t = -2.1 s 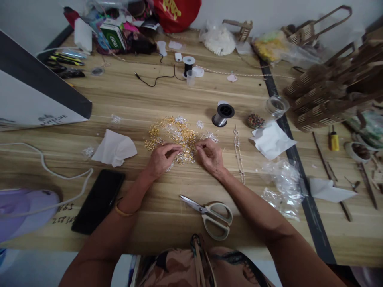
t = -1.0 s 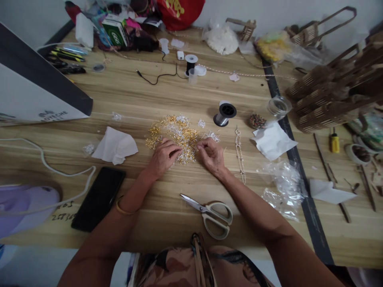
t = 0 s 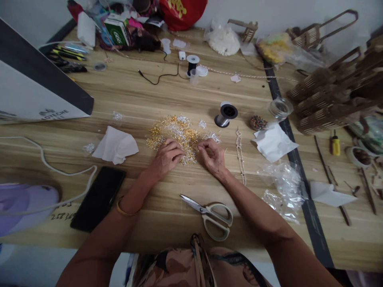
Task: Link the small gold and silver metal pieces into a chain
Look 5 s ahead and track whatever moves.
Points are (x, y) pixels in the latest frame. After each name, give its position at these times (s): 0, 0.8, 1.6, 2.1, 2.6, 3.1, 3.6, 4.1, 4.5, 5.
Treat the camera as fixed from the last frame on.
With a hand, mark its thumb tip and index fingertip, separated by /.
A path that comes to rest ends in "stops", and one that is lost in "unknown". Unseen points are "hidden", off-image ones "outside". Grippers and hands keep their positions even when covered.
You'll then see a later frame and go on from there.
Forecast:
small gold and silver chain section: (198, 146) (198, 147) (190, 156) (188, 158) (188, 159) (190, 156) stops
left hand: (183, 154)/(187, 155) (179, 149)/(183, 149) (182, 150)/(182, 152) (181, 149)/(181, 151) (173, 145)/(174, 147) (179, 155)/(179, 155) (183, 155)/(183, 158) (178, 150)/(183, 145) (180, 154)/(188, 151) (177, 149)/(178, 149)
right hand: (200, 147)/(199, 150) (200, 147)/(199, 150) (192, 157)/(190, 158) (189, 161)/(187, 161) (191, 160)/(188, 159) (192, 157)/(189, 157) (192, 156)/(189, 157) stops

